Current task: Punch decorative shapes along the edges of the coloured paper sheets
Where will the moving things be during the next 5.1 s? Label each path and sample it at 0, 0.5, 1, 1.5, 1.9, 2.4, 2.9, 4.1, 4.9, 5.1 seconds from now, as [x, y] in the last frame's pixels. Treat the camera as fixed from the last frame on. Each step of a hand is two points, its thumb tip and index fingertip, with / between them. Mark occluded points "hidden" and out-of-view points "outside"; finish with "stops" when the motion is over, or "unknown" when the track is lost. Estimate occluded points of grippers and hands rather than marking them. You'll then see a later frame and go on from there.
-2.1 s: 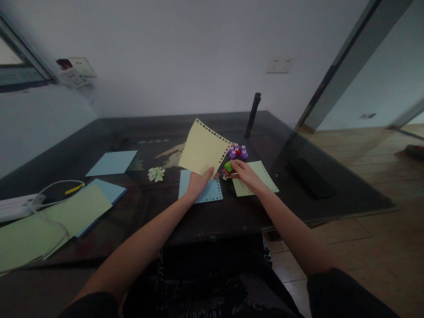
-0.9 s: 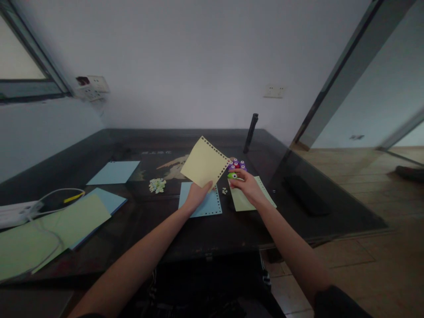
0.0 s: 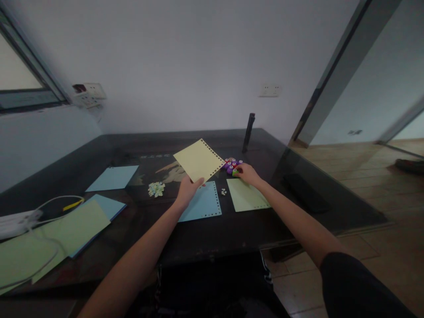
yellow paper sheet: [199, 162] [206, 164] [219, 175] [238, 176] [251, 193] stops
left hand: [203, 179]/[203, 179] [206, 180]/[203, 177] [214, 190]/[212, 181] [221, 179]/[218, 172] [234, 195]/[234, 189] [234, 196]/[234, 190] [233, 196]/[235, 190] [191, 192]/[191, 183] [194, 197]/[192, 182] [194, 197]/[192, 183]
right hand: [234, 174]/[234, 172] [234, 170]/[234, 166] [233, 175]/[233, 167] [250, 174]/[251, 168] [263, 190]/[262, 182] [263, 191]/[261, 184] [263, 193]/[261, 187] [223, 182]/[220, 177] [208, 192]/[208, 182] [209, 190]/[208, 181]

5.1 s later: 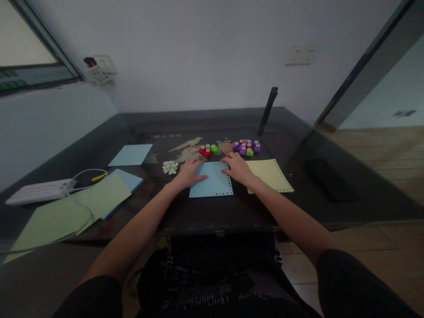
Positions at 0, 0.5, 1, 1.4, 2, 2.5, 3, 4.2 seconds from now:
blue paper sheet with punched edges: [211, 178] [211, 178] [211, 178] [212, 177] [218, 155] [216, 151] [226, 139] [246, 135]
left hand: [207, 177]/[204, 163] [207, 176]/[205, 162] [206, 177]/[204, 163] [204, 169]/[199, 155] [204, 166]/[203, 175] [203, 163]/[203, 170] [209, 176]/[208, 165] [212, 155]/[210, 151]
right hand: [222, 171]/[221, 162] [225, 163]/[226, 165] [224, 162]/[221, 159] [224, 164]/[227, 165] [234, 149]/[234, 151] [225, 165]/[225, 165] [230, 158]/[230, 156] [240, 158]/[242, 154]

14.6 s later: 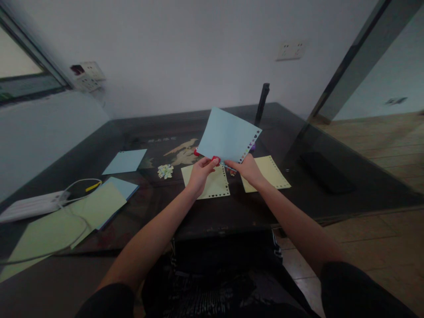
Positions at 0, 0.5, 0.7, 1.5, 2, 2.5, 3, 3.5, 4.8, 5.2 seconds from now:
blue paper sheet with punched edges: [228, 136] [228, 136] [228, 136] [227, 137] [227, 136] [227, 137] [233, 136] [267, 118] [275, 125] [277, 123]
red craft punch: [216, 160] [216, 160] [216, 160] [215, 161] [215, 160] [217, 160] [220, 162] [229, 164] [228, 152] [230, 149]
left hand: [218, 160]/[218, 161] [217, 160]/[218, 160] [217, 160]/[218, 160] [218, 160]/[219, 161] [218, 159]/[219, 159] [219, 160]/[220, 160] [222, 163]/[224, 161] [235, 167]/[234, 167] [233, 157]/[234, 149] [231, 154]/[231, 147]
right hand: [225, 162]/[227, 158] [225, 162]/[227, 159] [225, 162]/[227, 160] [224, 163]/[226, 161] [226, 161]/[227, 157] [226, 160]/[226, 158] [230, 156]/[231, 154] [255, 143]/[256, 143] [264, 146]/[265, 146] [265, 144]/[266, 146]

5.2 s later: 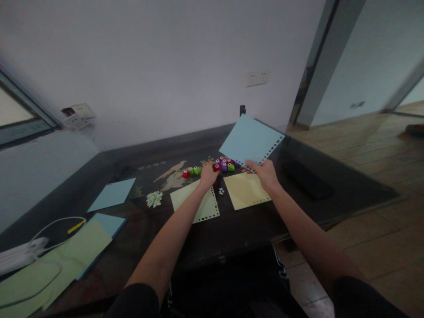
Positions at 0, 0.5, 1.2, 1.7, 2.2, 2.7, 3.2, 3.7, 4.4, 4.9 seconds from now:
blue paper sheet with punched edges: [251, 141] [248, 143] [232, 159] [239, 167] [249, 182] [250, 187] [250, 188] [251, 189] [250, 190] [244, 191]
left hand: [218, 172]/[218, 165] [218, 169]/[216, 165] [218, 164]/[217, 165] [224, 172]/[220, 164] [233, 190]/[231, 185] [232, 194]/[232, 189] [232, 196]/[233, 191] [233, 197]/[233, 192] [230, 190]/[230, 186] [183, 194]/[181, 186]
right hand: [245, 161]/[247, 162] [243, 163]/[245, 163] [244, 167]/[243, 167] [254, 167]/[254, 163] [262, 179]/[263, 178] [263, 184]/[263, 181] [264, 185]/[263, 182] [264, 186]/[263, 182] [262, 174]/[262, 175] [213, 182]/[211, 181]

